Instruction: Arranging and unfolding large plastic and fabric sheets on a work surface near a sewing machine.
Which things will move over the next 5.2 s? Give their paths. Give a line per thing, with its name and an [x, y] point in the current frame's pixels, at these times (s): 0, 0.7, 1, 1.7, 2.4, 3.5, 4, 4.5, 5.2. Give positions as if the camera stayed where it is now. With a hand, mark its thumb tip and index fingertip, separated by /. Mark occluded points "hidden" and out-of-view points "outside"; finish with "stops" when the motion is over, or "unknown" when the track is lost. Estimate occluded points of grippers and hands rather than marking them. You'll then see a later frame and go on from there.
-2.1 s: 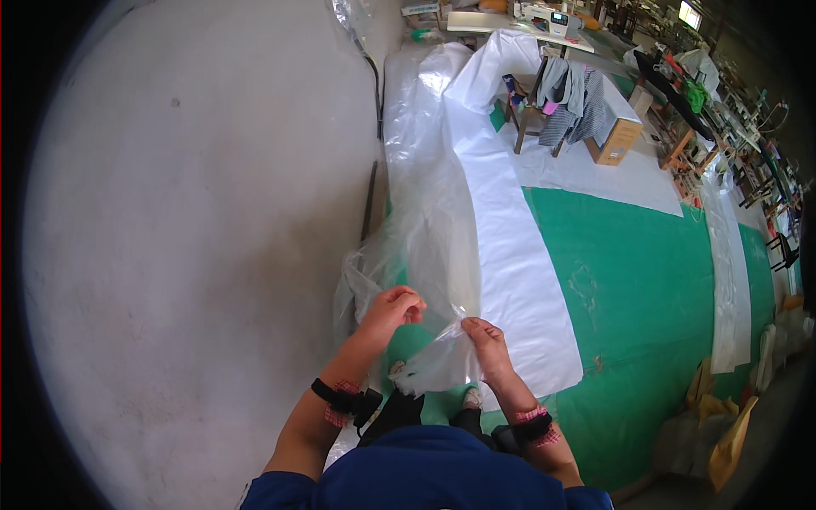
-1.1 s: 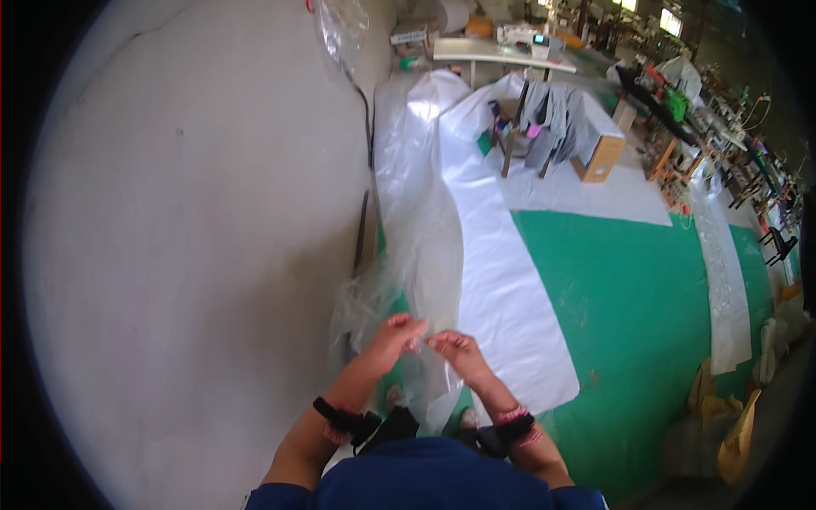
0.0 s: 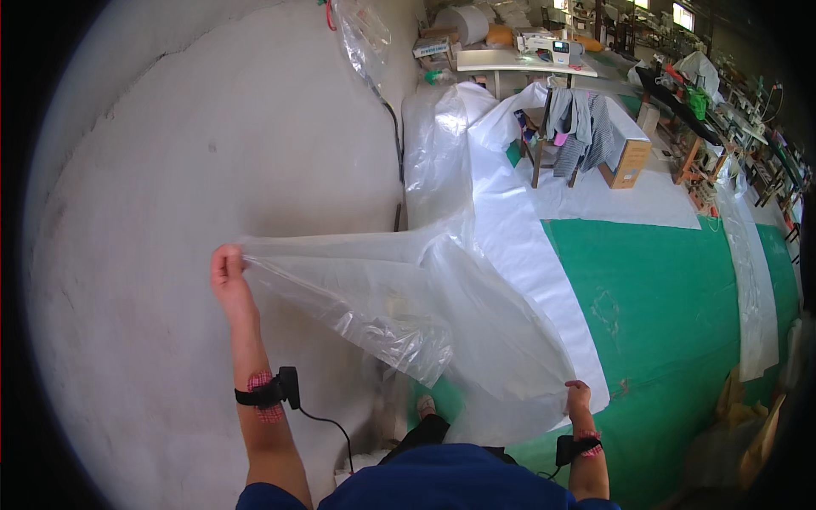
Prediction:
long clear plastic sheet: [427, 287] [426, 303] [419, 313] [428, 302] [406, 267] [447, 294] [455, 315] [459, 322] [413, 306]
left hand: [244, 250]/[250, 253] [440, 383]/[440, 381] [434, 390]/[430, 387] [288, 275]/[298, 273] [182, 221]/[191, 207] [425, 419]/[442, 403] [451, 373]/[450, 381] [331, 313]/[339, 313] [152, 254]/[159, 250]
right hand: [572, 390]/[566, 386] [453, 360]/[441, 369] [447, 369]/[444, 371] [522, 378]/[517, 380] [539, 413]/[548, 412] [536, 363]/[525, 357] [538, 356]/[534, 340] [589, 367]/[585, 361] [561, 410]/[559, 408]

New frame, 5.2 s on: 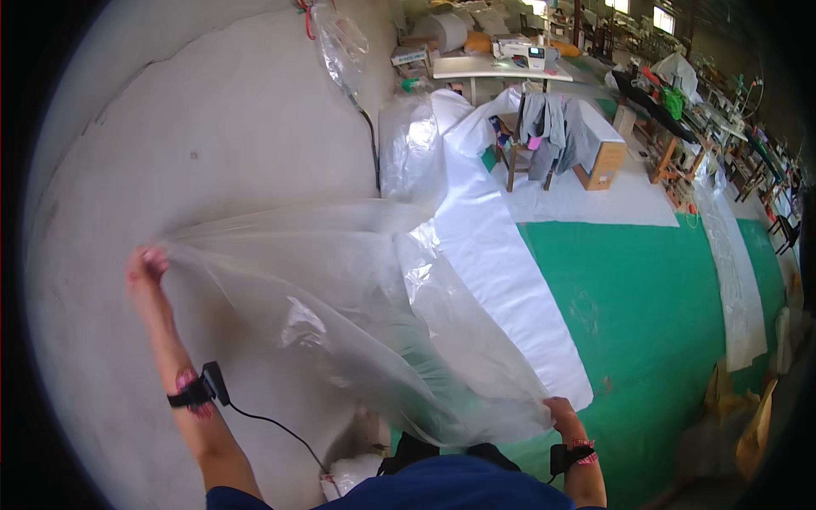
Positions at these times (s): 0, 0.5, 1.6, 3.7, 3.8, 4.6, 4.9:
long clear plastic sheet: [389, 300] [414, 305] [417, 298] [389, 308] [388, 306] [439, 308] [462, 316]
left hand: [138, 249]/[145, 245] [459, 374]/[447, 365] [244, 296]/[248, 302] [154, 269]/[155, 262] [143, 271]/[144, 263] [290, 371]/[282, 354] [518, 382]/[511, 382]
right hand: [544, 405]/[542, 404] [500, 364]/[494, 365] [558, 377]/[541, 376] [569, 400]/[565, 402] [571, 398]/[568, 401] [569, 397]/[561, 399] [539, 354]/[517, 370]

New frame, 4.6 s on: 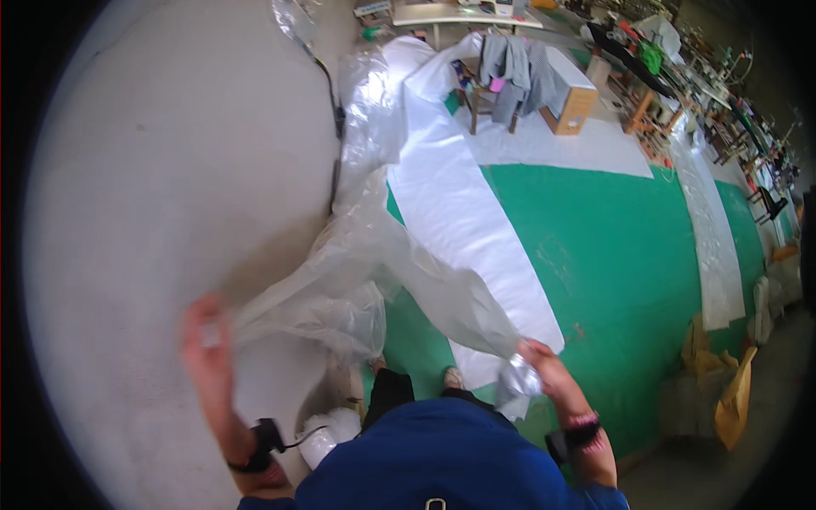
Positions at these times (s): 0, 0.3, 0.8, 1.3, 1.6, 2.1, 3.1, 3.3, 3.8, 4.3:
long clear plastic sheet: [370, 249] [397, 257] [392, 245] [399, 245] [405, 245] [398, 261] [375, 265] [373, 239] [338, 242] [356, 286]
left hand: [224, 322]/[216, 306] [462, 327]/[455, 328] [448, 315]/[448, 317] [434, 315]/[436, 314] [405, 295]/[407, 299] [336, 268]/[343, 269] [185, 240]/[187, 242] [107, 208]/[109, 208] unknown
right hand: [525, 346]/[517, 348] [482, 297]/[461, 315] [470, 297]/[459, 306] [457, 316]/[452, 321] [473, 327]/[472, 329] [559, 327]/[559, 324] [573, 353]/[560, 349] [588, 373]/[578, 367] [622, 352]/[609, 342] [473, 381]/[465, 377]

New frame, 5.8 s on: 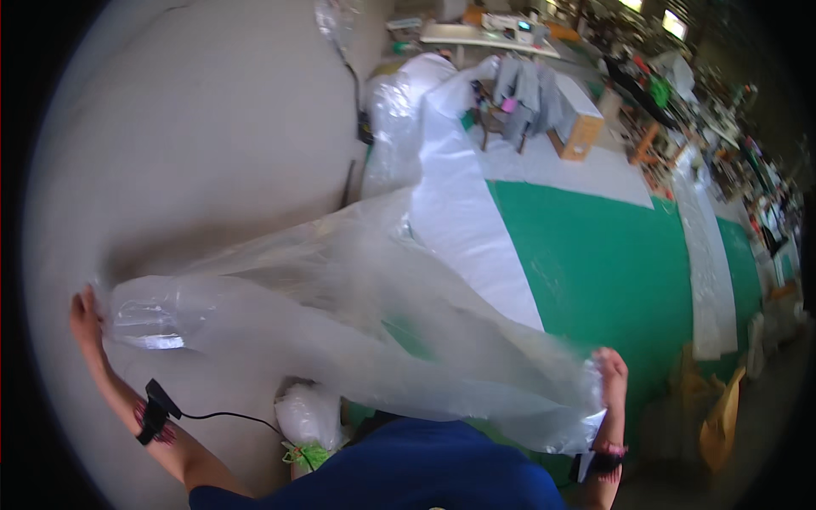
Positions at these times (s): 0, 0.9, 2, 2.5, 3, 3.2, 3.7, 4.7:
long clear plastic sheet: [376, 287] [403, 295] [409, 327] [415, 315] [409, 308] [421, 300] [427, 280] [380, 310]
left hand: [84, 296]/[85, 293] [269, 299]/[280, 294] [521, 380]/[506, 384] [478, 367]/[478, 371] [495, 378]/[489, 382] [493, 375]/[483, 380] [480, 370]/[476, 371] [61, 307]/[59, 293]
right hand: [604, 354]/[598, 355] [581, 362]/[577, 364] [552, 366]/[537, 354] [541, 367]/[536, 368] [528, 362]/[520, 370] [527, 363]/[515, 373] [504, 371]/[497, 378] [671, 361]/[672, 350]

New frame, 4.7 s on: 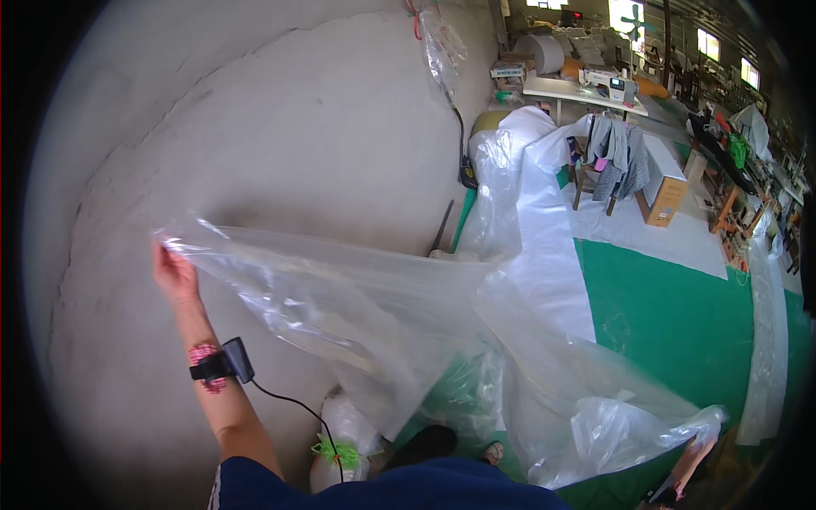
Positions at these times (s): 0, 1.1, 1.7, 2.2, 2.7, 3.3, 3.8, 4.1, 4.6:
long clear plastic sheet: [459, 312] [439, 378] [430, 391] [440, 383] [481, 392] [510, 418] [521, 415] [515, 408] [544, 415]
left hand: [158, 240]/[159, 229] [366, 388]/[370, 387] [158, 298]/[164, 291] [186, 320]/[162, 301] [435, 447]/[437, 443] [576, 488]/[571, 494] [549, 482]/[553, 480] [552, 471]/[552, 469] [553, 469]/[553, 470]
right hand: [706, 428]/[710, 418] [500, 425]/[497, 428] [636, 489]/[639, 485] [624, 484]/[623, 481] [605, 487]/[615, 475] [605, 493]/[605, 472] [623, 491]/[616, 482] [567, 493]/[563, 495] [556, 487]/[547, 485]

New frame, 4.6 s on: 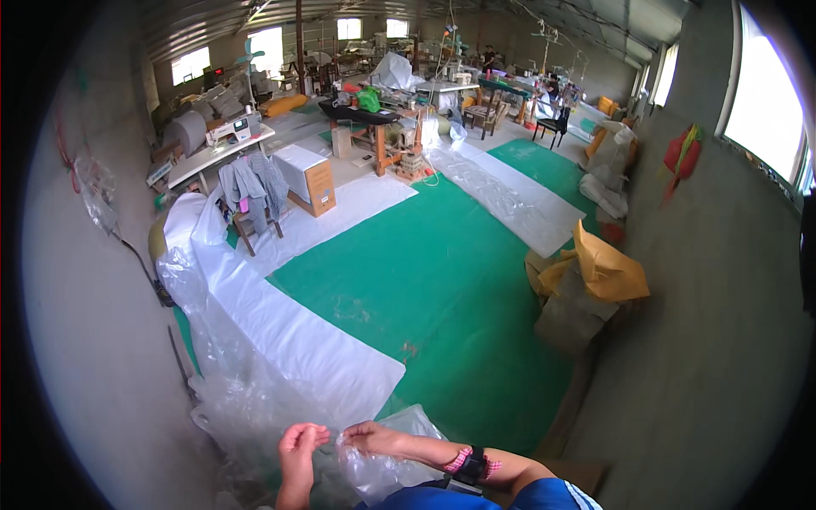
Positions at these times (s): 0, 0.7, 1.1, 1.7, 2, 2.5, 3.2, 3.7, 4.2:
long clear plastic sheet: [261, 408] [237, 417] [235, 431] [239, 433] [244, 436] [211, 442] [199, 454] [218, 455] [228, 442]
left hand: [318, 434]/[325, 435] [323, 435]/[338, 445] [309, 441]/[319, 445] [329, 461]/[332, 456] [275, 468]/[284, 468] unknown
right hand: [344, 442]/[340, 447] [343, 422]/[344, 426] [346, 421]/[353, 428] [340, 443]/[339, 444] [370, 411]/[370, 413] [479, 344]/[468, 348] [247, 456]/[255, 460] [298, 434]/[303, 438] [325, 468]/[333, 472]

